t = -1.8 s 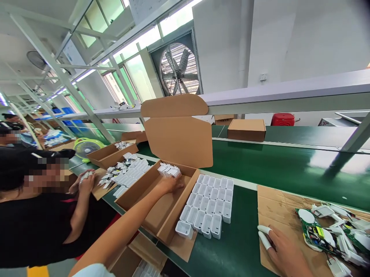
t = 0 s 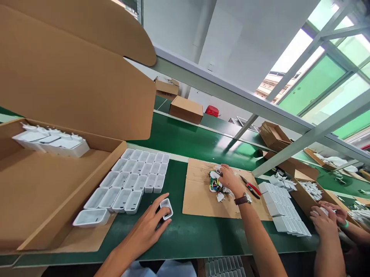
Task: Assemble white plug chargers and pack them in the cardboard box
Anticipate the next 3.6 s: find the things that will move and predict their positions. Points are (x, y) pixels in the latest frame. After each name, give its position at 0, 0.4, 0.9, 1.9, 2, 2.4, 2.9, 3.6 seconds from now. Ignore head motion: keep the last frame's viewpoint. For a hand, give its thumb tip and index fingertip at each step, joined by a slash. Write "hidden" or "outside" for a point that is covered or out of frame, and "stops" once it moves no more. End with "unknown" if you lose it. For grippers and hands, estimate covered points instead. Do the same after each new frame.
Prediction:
white charger shell: (166, 209) (170, 209) (171, 211) (167, 211) (168, 213) (168, 215) stops
circuit board with white plug cap: hidden (216, 186) (193, 192) (188, 203) (182, 210) (177, 210) (174, 211) (174, 210)
left hand: (167, 217)/(169, 218) (164, 218)/(168, 218) (165, 217)/(168, 217) (167, 218)/(167, 192) stops
right hand: (220, 176)/(217, 174) (211, 168)/(212, 167) (199, 193)/(190, 190) (194, 209)/(190, 195) (192, 214)/(186, 199) (190, 218)/(179, 200) (190, 220)/(173, 199) (189, 219)/(171, 200)

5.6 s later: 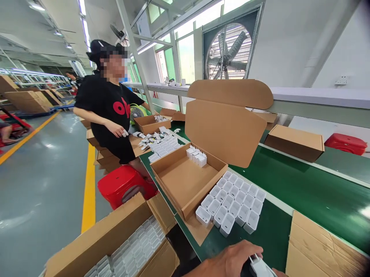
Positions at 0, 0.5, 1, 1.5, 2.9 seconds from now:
white charger shell: (258, 269) outside outside outside outside
circuit board with white plug cap: (257, 260) (255, 272) (258, 273) outside (280, 272)
left hand: outside/(264, 252) (251, 273)/(256, 251) outside/(255, 261) (266, 275)/(274, 273) outside/(277, 265)

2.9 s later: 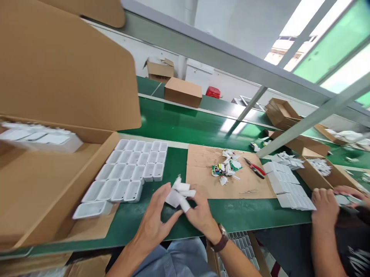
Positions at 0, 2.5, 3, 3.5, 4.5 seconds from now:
white charger shell: (175, 197) (196, 146) stops
circuit board with white plug cap: (179, 186) (196, 142) stops
white charger shell: (158, 171) (158, 171) (158, 171) (158, 171) (169, 194)
bunch of circuit boards with plug caps: hidden (247, 142) (223, 155) (218, 165) (219, 165)
right hand: (181, 200)/(179, 196) (245, 140)/(249, 139) (227, 157)/(223, 150) (218, 173)/(211, 163) (206, 192)/(201, 178)

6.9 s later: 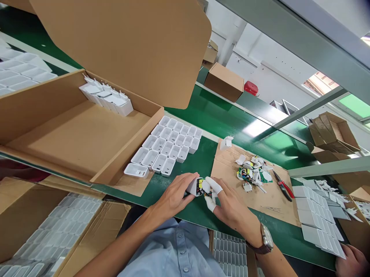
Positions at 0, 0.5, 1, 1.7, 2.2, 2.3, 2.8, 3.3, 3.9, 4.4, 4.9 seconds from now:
circuit board with white plug cap: (203, 186) (202, 185) (201, 186) (200, 184) (201, 186) (202, 186) (199, 185) (201, 191) (198, 184) (192, 192) (190, 192)
left hand: (191, 192)/(200, 175) (192, 192)/(198, 175) (193, 192)/(197, 174) (192, 191)/(196, 173) (191, 192)/(198, 175) (191, 192)/(198, 175) (193, 191)/(197, 172) (194, 195)/(203, 182) (191, 187)/(198, 180) (186, 190)/(186, 198) (186, 188)/(184, 196)
right hand: (214, 197)/(204, 182) (215, 197)/(202, 185) (214, 196)/(201, 186) (212, 195)/(200, 178) (211, 197)/(203, 181) (210, 196)/(204, 179) (210, 194)/(198, 178) (211, 192)/(204, 182) (202, 194)/(200, 186) (202, 195)/(197, 187) (202, 195)/(197, 186)

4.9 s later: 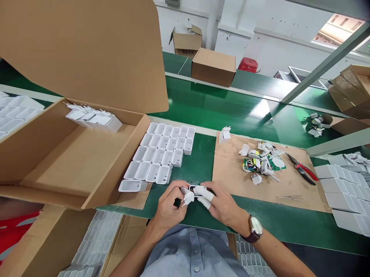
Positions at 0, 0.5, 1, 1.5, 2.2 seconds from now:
white charger shell: (195, 192) (199, 193) (201, 196) (205, 193) (205, 191)
circuit board with white plug cap: (189, 197) (200, 175) (200, 179) (203, 190) (202, 188)
left hand: (184, 194)/(182, 204) (198, 205)/(191, 188) (202, 210)/(192, 187) (197, 196)/(205, 185) (202, 187)/(202, 184)
right hand: (204, 198)/(195, 190) (206, 191)/(200, 184) (209, 193)/(202, 187) (208, 195)/(205, 186) (212, 195)/(207, 188)

